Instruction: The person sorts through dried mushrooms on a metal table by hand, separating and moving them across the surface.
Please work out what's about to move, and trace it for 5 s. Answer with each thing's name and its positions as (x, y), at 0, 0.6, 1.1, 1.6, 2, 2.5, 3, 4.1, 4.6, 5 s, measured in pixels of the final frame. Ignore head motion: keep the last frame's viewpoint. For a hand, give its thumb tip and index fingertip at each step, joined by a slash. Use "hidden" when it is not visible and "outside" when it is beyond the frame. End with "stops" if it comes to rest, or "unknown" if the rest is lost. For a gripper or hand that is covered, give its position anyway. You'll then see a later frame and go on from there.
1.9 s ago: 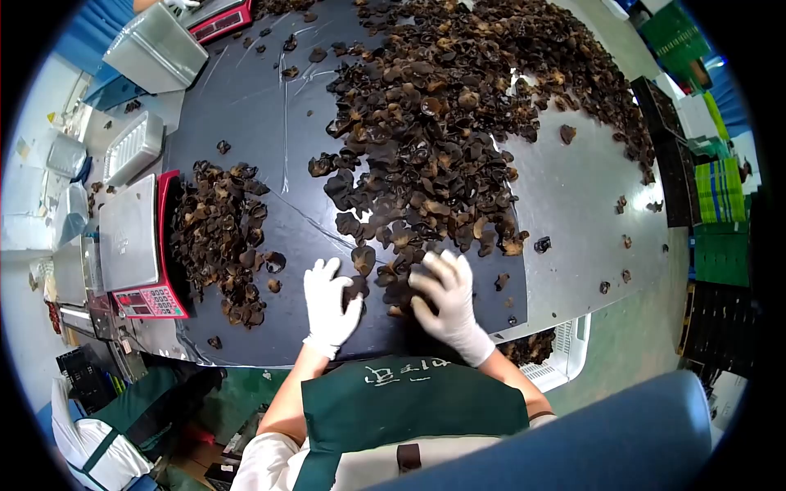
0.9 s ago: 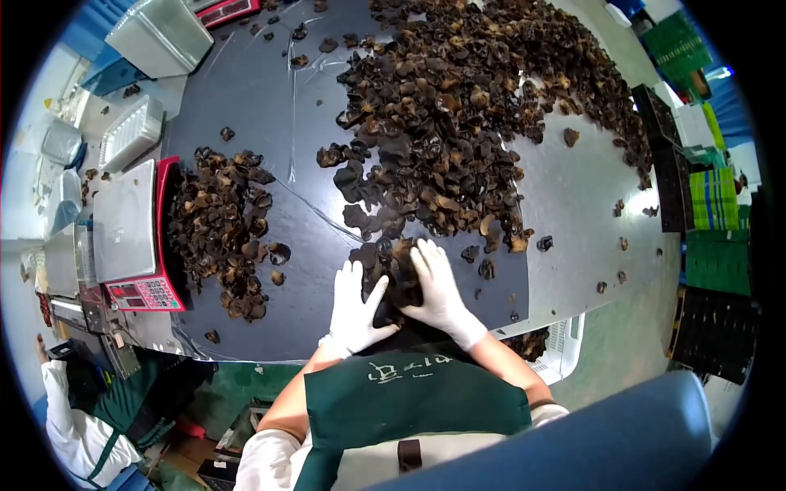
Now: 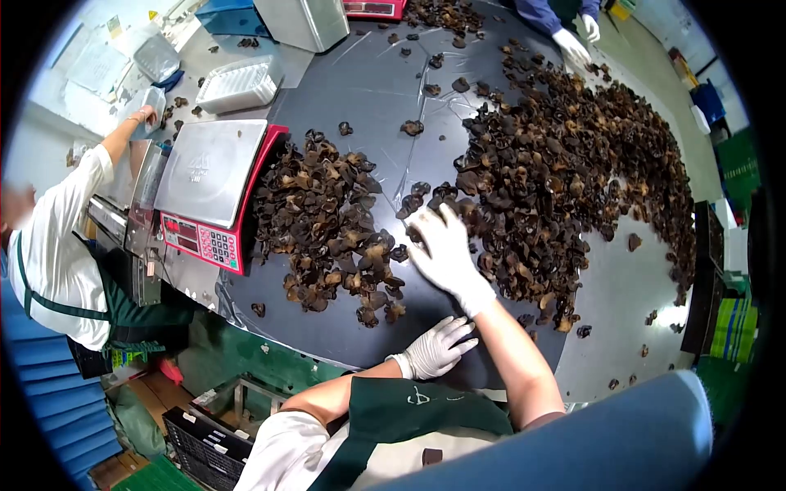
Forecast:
small handful of brown dried mushrooms: hidden (422, 197) (422, 197) (419, 189) (489, 231) (552, 344) hidden hidden hidden hidden
bunch of dark dried mushrooms: hidden hidden hidden hidden hidden (528, 270) (508, 272) (476, 319) (425, 285) (392, 271)
left hand: (455, 357)/(476, 339) (454, 352)/(468, 333) (470, 282)/(481, 261) (461, 260)/(465, 236) (408, 193)/(404, 176) (424, 168)/(422, 145) (468, 309)/(484, 294) (435, 361)/(449, 336) (426, 361)/(441, 351) (462, 289)/(472, 271)
right hand: (415, 247)/(417, 219) (361, 267)/(359, 231) (485, 264)/(487, 246) (439, 191)/(432, 174) (498, 227)/(478, 229) (542, 355)/(536, 359) (492, 330)/(496, 308) (471, 372)/(505, 340) (472, 305)/(485, 278) (488, 327)/(490, 313)

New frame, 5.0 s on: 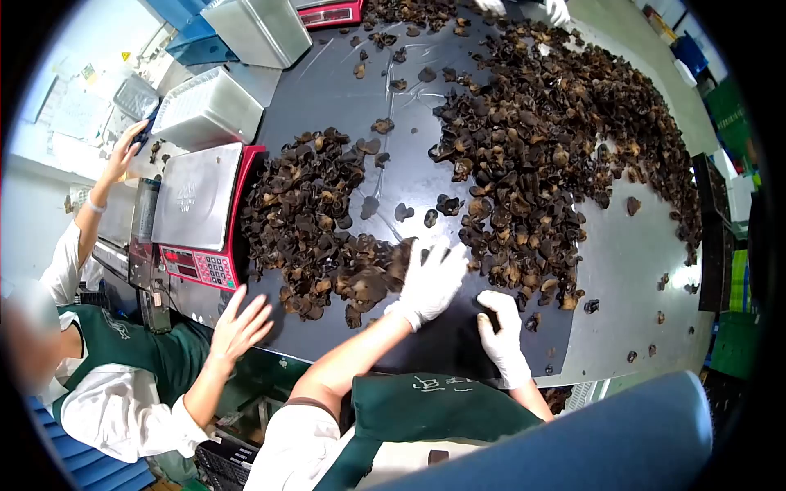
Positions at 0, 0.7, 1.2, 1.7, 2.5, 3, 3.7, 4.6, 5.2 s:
bunch of dark dried mushrooms: hidden hidden hidden (516, 255) (523, 254) (505, 288) (490, 311) (456, 299) (406, 289)
left hand: (454, 280)/(462, 259) (437, 252)/(436, 218) (381, 274)/(384, 256) (404, 136)/(403, 117) (470, 214)/(472, 198) (483, 269)/(496, 252) (459, 331)/(469, 299) (408, 340)/(415, 318) (425, 375)/(444, 366)
right hand: (483, 315)/(483, 300) (436, 220)/(432, 197) (492, 257)/(493, 235) (441, 343)/(436, 326) (573, 257)/(584, 249) (502, 335)/(528, 303) (511, 333)/(539, 304) (416, 354)/(413, 327) (449, 299)/(445, 271)

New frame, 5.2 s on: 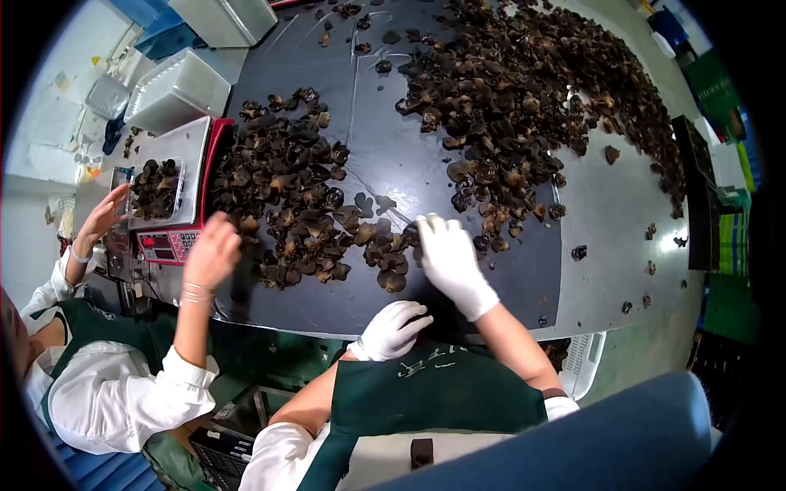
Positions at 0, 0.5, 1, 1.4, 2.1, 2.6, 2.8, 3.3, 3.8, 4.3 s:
bunch of dark dried mushrooms: (383, 243) (374, 248) (374, 248) (374, 248) (298, 183) hidden hidden hidden hidden hidden
small clump of brown mushroom pieces: hidden (440, 270) (440, 270) (468, 281) (464, 296) (410, 300) (392, 305) hidden hidden hidden
left hand: (412, 332)/(431, 319) (420, 323)/(437, 315) (421, 326)/(436, 314) (431, 300)/(446, 282) (340, 210)/(342, 184) (399, 277)/(421, 274) (390, 283)/(405, 283) (261, 232)/(245, 220) (249, 205)/(248, 199) (210, 211)/(208, 212)
right hand: (428, 248)/(421, 219) (459, 263)/(451, 250) (481, 299)/(483, 287) (468, 284)/(465, 273) (460, 304)/(464, 297) (405, 314)/(404, 283) (389, 292)/(385, 271) (364, 219)/(362, 216) (507, 357)/(514, 352) (485, 336)/(488, 330)

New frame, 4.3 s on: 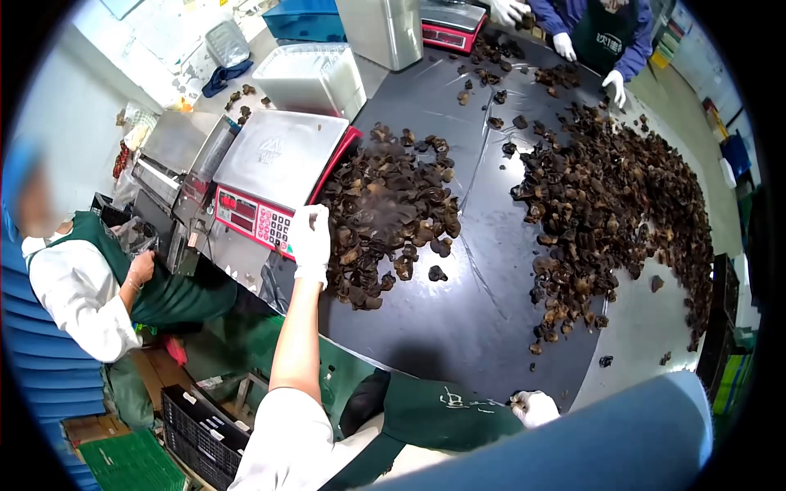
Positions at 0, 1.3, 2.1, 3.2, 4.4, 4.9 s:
handful of dried mushroom scraps: hidden hidden (541, 354) (554, 348) (563, 338) (589, 312)
left hand: (324, 210)/(320, 210) (508, 307)/(514, 300) (502, 354)/(520, 337) (508, 310)/(512, 307) (535, 294)/(534, 286) (532, 308)/(532, 301)
right hand: (513, 407)/(516, 403) (536, 430)/(537, 431) (530, 376)/(536, 364) (565, 328)/(558, 327) (558, 334)/(567, 333) (585, 306)/(591, 308)

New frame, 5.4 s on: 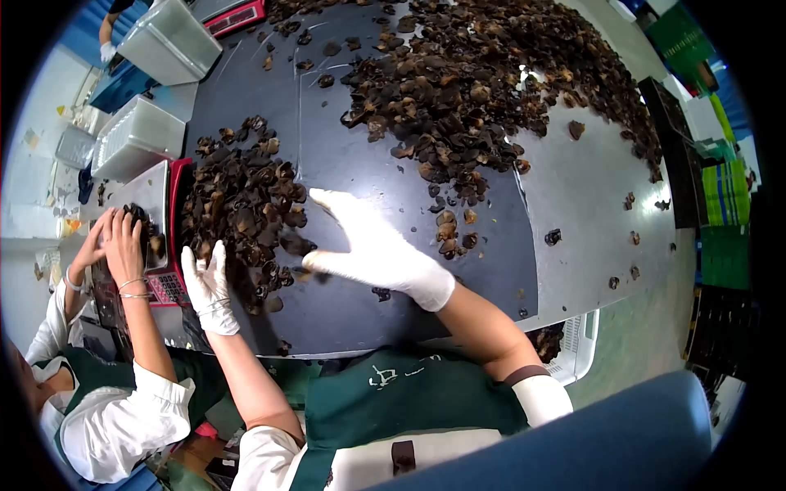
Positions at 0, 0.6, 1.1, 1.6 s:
handful of dried mushroom scraps: (486, 239) (479, 286) (473, 288) hidden
small golden-brown dried mushroom: hidden (400, 281) (398, 287) (377, 304)
left hand: (188, 249)/(192, 243) (381, 288)/(381, 270) (397, 296)/(401, 277) (368, 288)/(381, 283)
right hand: (312, 258)/(317, 196) (475, 287)/(474, 280) (465, 290)/(467, 279) (379, 312)/(371, 290)

